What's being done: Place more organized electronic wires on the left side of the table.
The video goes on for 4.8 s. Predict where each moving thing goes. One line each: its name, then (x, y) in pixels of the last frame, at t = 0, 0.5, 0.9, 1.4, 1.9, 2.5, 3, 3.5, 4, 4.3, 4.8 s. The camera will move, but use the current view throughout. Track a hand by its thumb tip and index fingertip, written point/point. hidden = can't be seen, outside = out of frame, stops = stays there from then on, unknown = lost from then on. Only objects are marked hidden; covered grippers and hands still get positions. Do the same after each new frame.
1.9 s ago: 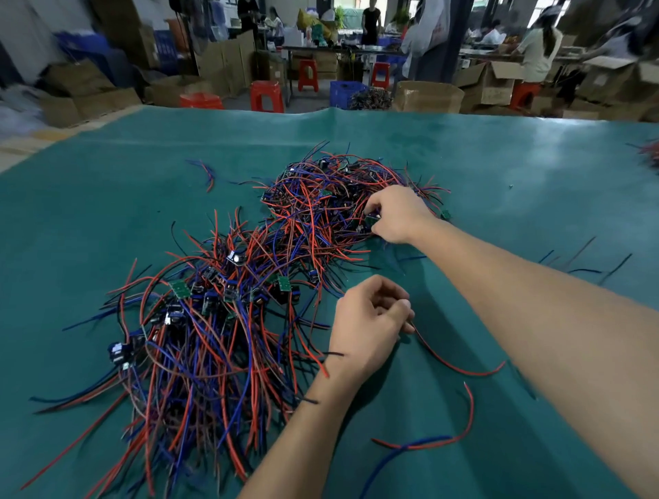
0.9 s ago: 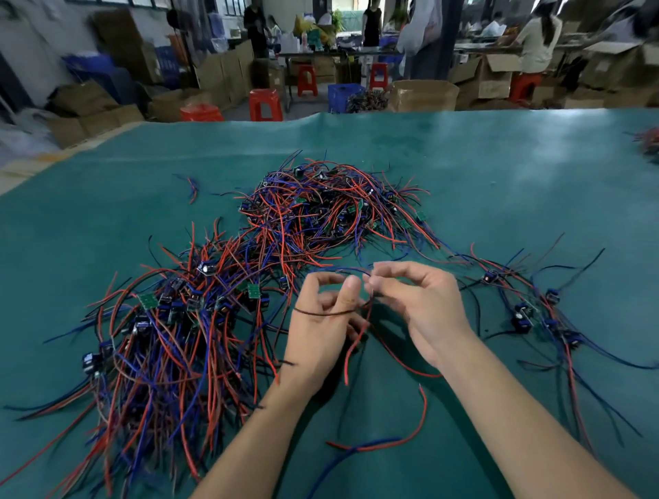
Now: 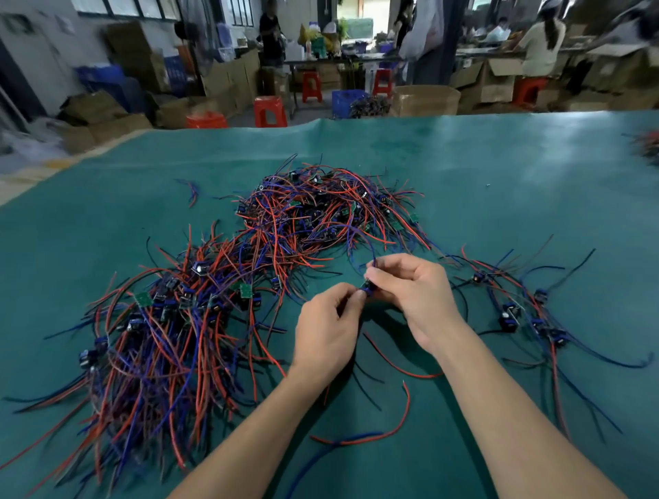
small circuit board with colored wires: (368, 288) (377, 290) (370, 285) (446, 165) hidden hidden hidden hidden hidden hidden hidden
small circuit board with colored wires: hidden hidden hidden hidden (338, 207) (403, 204) (367, 269) (372, 281) (362, 275) (368, 271) (396, 149)
right hand: (367, 275)/(370, 269) (466, 243)/(470, 245) (370, 273)/(371, 275) (450, 145)/(452, 154) (337, 214)/(338, 204) (399, 205)/(408, 197) (364, 267)/(363, 266) (375, 270)/(374, 271) (502, 245)/(494, 245) (351, 275)/(357, 287) (368, 147)/(367, 160)

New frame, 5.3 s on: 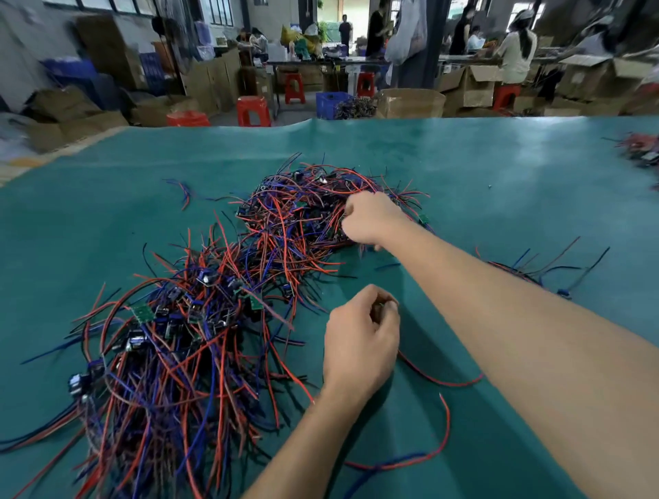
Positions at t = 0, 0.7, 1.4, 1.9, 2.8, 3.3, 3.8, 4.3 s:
small circuit board with colored wires: (348, 218) (424, 242) (421, 267) (415, 256) (367, 276) (389, 286) (413, 293) (388, 273)
small circuit board with colored wires: hidden (419, 248) (402, 303) (412, 308) (412, 308) (412, 308) (412, 308) hidden
left hand: (389, 304)/(395, 309) (386, 307)/(394, 310) (385, 301)/(388, 299) (381, 303)/(387, 308) (364, 278)/(374, 311) (387, 291)/(389, 316) (404, 304)/(393, 330) (385, 289)/(390, 318)
right hand: (349, 223)/(351, 215) (424, 234)/(425, 223) (413, 279)/(412, 259) (416, 253)/(411, 248) (379, 274)/(369, 275) (394, 274)/(387, 272) (451, 243)/(456, 248) (381, 282)/(377, 282)

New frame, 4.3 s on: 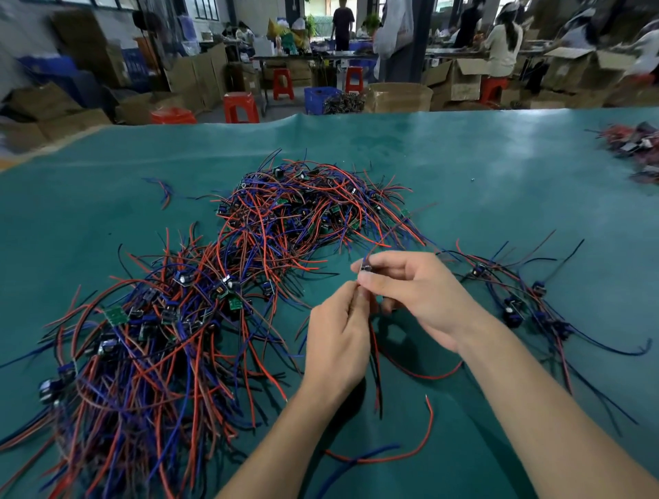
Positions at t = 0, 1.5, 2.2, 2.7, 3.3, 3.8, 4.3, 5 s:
small circuit board with colored wires: hidden (411, 238) (372, 286) (385, 288) (367, 274) (410, 169) hidden hidden
small circuit board with colored wires: hidden hidden hidden hidden hidden hidden (336, 228) (395, 259)
left hand: (363, 283)/(368, 312) (371, 290)/(380, 287) (359, 289)/(362, 317) (371, 293)/(379, 316) (357, 290)/(365, 308) (374, 297)/(375, 310) (372, 297)/(374, 303) (360, 286)/(369, 294)
right hand: (359, 277)/(356, 277) (407, 253)/(406, 234) (371, 272)/(364, 280) (447, 237)/(450, 250) (362, 277)/(364, 281) (401, 148)/(402, 159) (337, 235)/(342, 227) (395, 269)/(392, 259)

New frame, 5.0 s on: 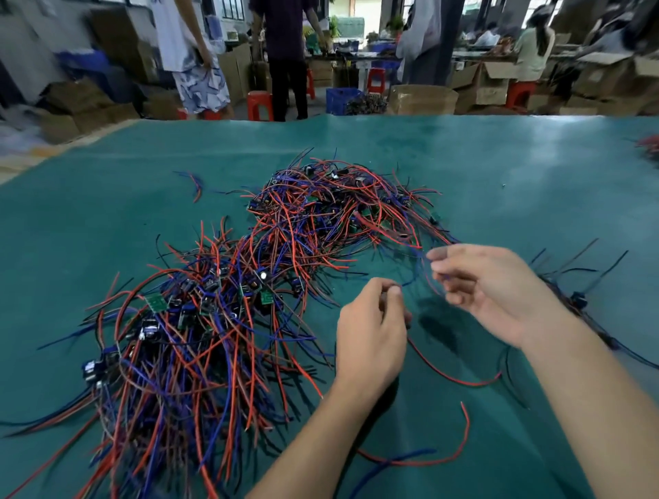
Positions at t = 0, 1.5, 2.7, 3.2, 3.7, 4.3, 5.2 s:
small circuit board with colored wires: (430, 262) (427, 263) (400, 283) (423, 289) (401, 276) (473, 155) hidden
small circuit board with colored wires: hidden hidden hidden (429, 293) (429, 293) (429, 293) (453, 272)
left hand: (394, 287)/(402, 297) (410, 294)/(419, 289) (392, 293)/(401, 292) (414, 302)/(418, 319) (393, 293)/(402, 299) (415, 300)/(419, 311) (383, 281)/(388, 293)
right hand: (430, 273)/(427, 263) (434, 275)/(421, 253) (408, 279)/(400, 286) (475, 246)/(477, 252) (400, 280)/(405, 292) (470, 146)/(472, 163) (442, 264)/(441, 265)

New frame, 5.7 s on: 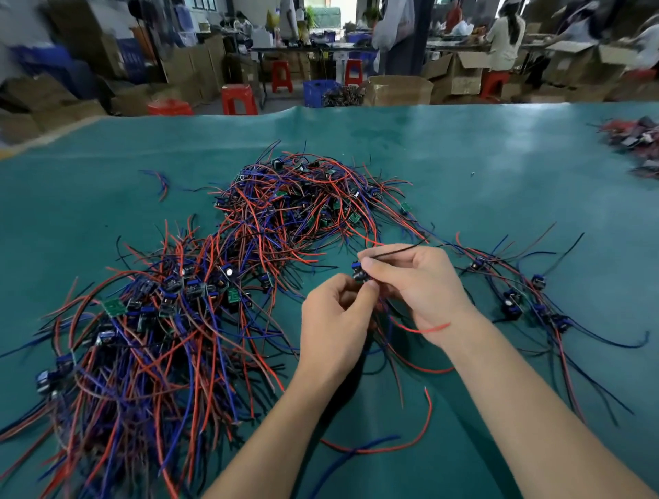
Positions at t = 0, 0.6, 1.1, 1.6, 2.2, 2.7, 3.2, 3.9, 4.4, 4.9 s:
small circuit board with colored wires: (359, 271) (359, 267) (375, 273) (351, 263) (460, 195) (182, 274) stops
small circuit board with colored wires: (372, 259) (372, 259) (372, 259) (372, 259) (372, 259) (372, 259) (412, 238) (370, 270) (387, 282) (368, 262)
left hand: (372, 281)/(371, 302) (357, 280)/(367, 286) (370, 285)/(378, 297) (344, 276)/(357, 286) (381, 288)/(390, 299) (363, 284)/(367, 302) (342, 280)/(349, 278) (371, 281)/(376, 298) (380, 293)/(381, 309) (361, 276)/(362, 296)
right hand: (361, 264)/(359, 256) (370, 266)/(371, 251) (385, 249)/(383, 261) (478, 227)/(470, 227) (443, 190)/(435, 211) (234, 215)/(280, 226) (409, 231)/(409, 224) (377, 257)/(379, 259) (485, 224)/(485, 229) (359, 271)/(356, 275)

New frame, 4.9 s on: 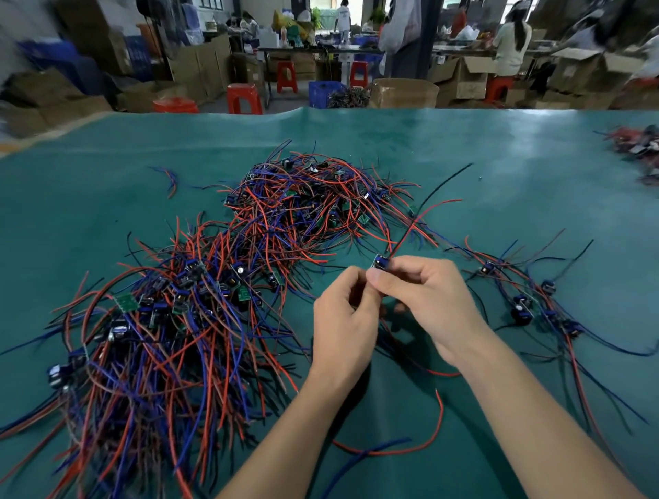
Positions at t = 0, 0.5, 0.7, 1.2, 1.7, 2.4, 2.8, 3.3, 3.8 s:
small circuit board with colored wires: (380, 263) (507, 164) (321, 101) (197, 277) stops
small circuit board with colored wires: hidden hidden hidden (363, 232) (372, 231) (397, 279) (397, 285) (409, 296) (391, 272)
left hand: (372, 278)/(373, 297) (393, 291)/(390, 305) (389, 290)/(388, 300) (380, 294)/(382, 286) (361, 270)/(374, 287) (390, 296)/(399, 297) (391, 293)/(400, 308) (396, 299)/(399, 309) (384, 288)/(386, 300)
right hand: (371, 272)/(367, 276) (486, 164)/(482, 186) (312, 108)/(325, 147) (358, 234)/(371, 237) (424, 242)/(426, 255) (397, 265)/(402, 280) (398, 272)/(402, 271) (464, 237)/(467, 242) (388, 275)/(386, 276)

